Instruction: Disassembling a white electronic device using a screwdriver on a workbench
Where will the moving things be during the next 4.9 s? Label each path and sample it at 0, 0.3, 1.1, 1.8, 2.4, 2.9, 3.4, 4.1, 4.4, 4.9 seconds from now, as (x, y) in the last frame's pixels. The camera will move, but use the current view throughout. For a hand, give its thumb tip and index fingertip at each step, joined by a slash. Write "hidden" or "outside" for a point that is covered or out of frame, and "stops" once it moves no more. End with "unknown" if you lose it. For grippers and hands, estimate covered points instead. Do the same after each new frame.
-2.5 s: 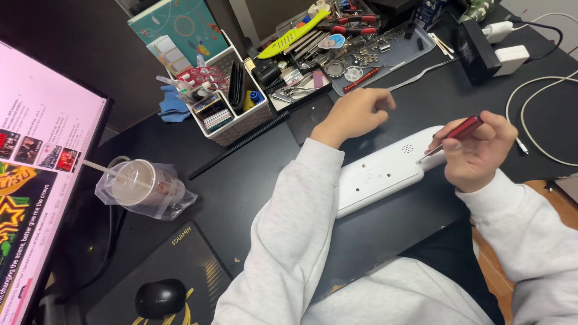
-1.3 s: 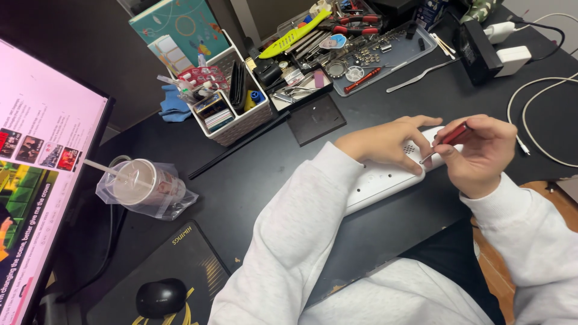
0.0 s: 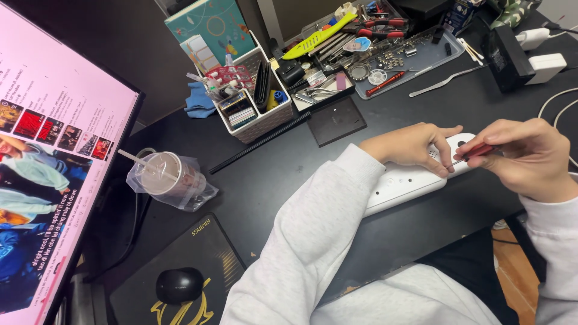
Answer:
red-handled screwdriver: (476, 152) (478, 153) (474, 155) (476, 149) (471, 148) (471, 147) (471, 149) (465, 147) stops
left hand: (446, 179)/(452, 174) (446, 178)/(453, 174) (446, 179)/(451, 174) (446, 179)/(451, 175) (447, 179)/(451, 173) (449, 179)/(451, 174) (447, 179)/(450, 173) (449, 178)/(447, 173) (450, 179)/(446, 171) (448, 177)/(439, 167)
right hand: (468, 165)/(494, 143) (469, 161)/(484, 152) (472, 157)/(481, 147) (480, 149)/(483, 137) (456, 161)/(476, 126) (466, 152)/(480, 124) (478, 150)/(485, 135) (457, 154)/(473, 126) (459, 155)/(466, 130) (470, 150)/(468, 130)

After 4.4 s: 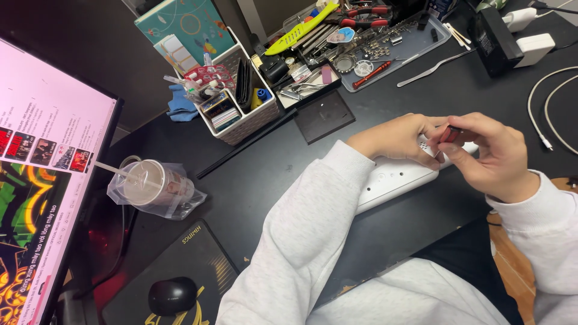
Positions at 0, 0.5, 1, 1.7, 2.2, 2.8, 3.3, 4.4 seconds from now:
red-handled screwdriver: (448, 137) (448, 137) (462, 137) (459, 133) (463, 138) (466, 136) (460, 129) (465, 135)
right hand: (446, 145)/(453, 120) (457, 140)/(454, 119) (444, 143)/(476, 122) (456, 138)/(468, 111) (476, 136)/(475, 125) (457, 139)/(477, 123) (449, 138)/(475, 100) (460, 138)/(470, 121)

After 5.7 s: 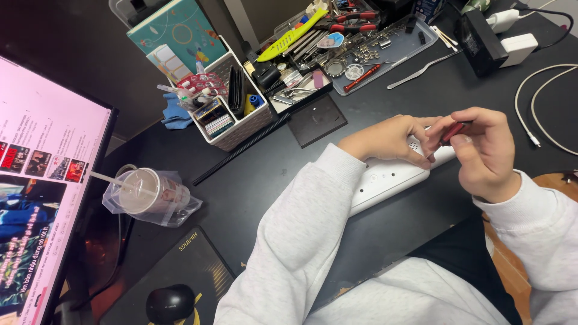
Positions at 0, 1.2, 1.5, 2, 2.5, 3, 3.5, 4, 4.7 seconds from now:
left hand: (433, 169)/(432, 165) (430, 170)/(431, 164) (430, 169)/(428, 165) (429, 169)/(429, 163) (428, 169)/(432, 163) (430, 171)/(428, 165) (428, 170)/(424, 163) (433, 168)/(415, 158) (427, 170)/(426, 163)
right hand: (456, 135)/(460, 120) (435, 141)/(454, 114) (446, 136)/(455, 113) (456, 139)/(451, 119) (431, 145)/(445, 119) (447, 136)/(451, 113) (440, 136)/(478, 98) (458, 131)/(490, 97) (441, 137)/(497, 101)

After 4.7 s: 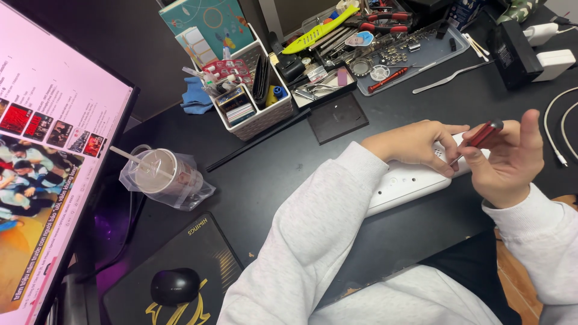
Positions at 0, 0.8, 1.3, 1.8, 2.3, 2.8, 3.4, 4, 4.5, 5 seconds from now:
red-handled screwdriver: (478, 138) (485, 139) (485, 137) (490, 139) (490, 141) (483, 139) (487, 140) stops
right hand: (468, 147)/(536, 115) (476, 151)/(508, 121) (476, 147)/(519, 119) (494, 144)/(520, 119) (489, 176)/(511, 125) (469, 145)/(522, 116) (492, 144)/(512, 119) (465, 147)/(511, 124) (468, 149)/(513, 116) (476, 149)/(523, 116)

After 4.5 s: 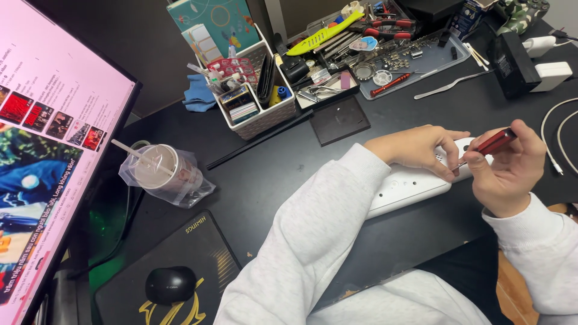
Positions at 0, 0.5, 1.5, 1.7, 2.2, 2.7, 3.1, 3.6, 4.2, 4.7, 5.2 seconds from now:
red-handled screwdriver: (490, 145) (490, 145) (497, 148) (491, 147) (492, 143) (489, 145) (498, 144) (513, 141) (523, 140) (516, 142) (514, 132)
left hand: (453, 183)/(451, 178) (453, 184)/(452, 178) (452, 183)/(455, 179) (453, 184)/(453, 179) (455, 184)/(456, 178) (451, 184)/(457, 177) (449, 182)/(458, 174) (452, 180)/(459, 175) (454, 174)/(460, 172) (423, 97)/(429, 95) (371, 104)/(374, 104)
right hand: (469, 154)/(515, 123) (478, 155)/(525, 123) (479, 152)/(520, 134) (476, 155)/(541, 122) (498, 149)/(543, 121) (474, 153)/(523, 121) (499, 150)/(533, 122) (511, 149)/(546, 121) (523, 144)/(561, 116) (517, 147)/(544, 123) (516, 135)/(546, 108)

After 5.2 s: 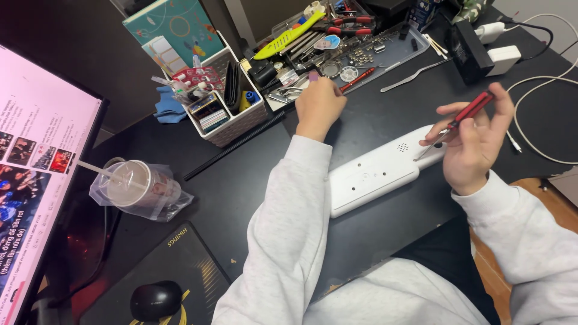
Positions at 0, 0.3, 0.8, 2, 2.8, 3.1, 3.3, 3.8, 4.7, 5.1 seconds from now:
red-handled screwdriver: (465, 115) (463, 112) (460, 112) (446, 140) (448, 138) (442, 141) (444, 140) (443, 139) (441, 142) (419, 154)
left hand: (337, 100)/(340, 99) (319, 107)/(314, 75) (321, 110)/(324, 104) (326, 113)/(328, 105) (327, 115)/(329, 107) (344, 111)/(336, 106) (377, 140)/(376, 137) (367, 176)/(382, 151) (375, 169)/(383, 149) (378, 170)/(390, 150)
right hand: (467, 117)/(490, 89) (465, 113)/(485, 85) (462, 113)/(484, 84) (439, 147)/(467, 132) (446, 147)/(470, 127) (430, 152)/(461, 136) (432, 149)/(462, 135) (432, 148)/(461, 131) (446, 160)/(462, 129) (420, 168)/(439, 140)

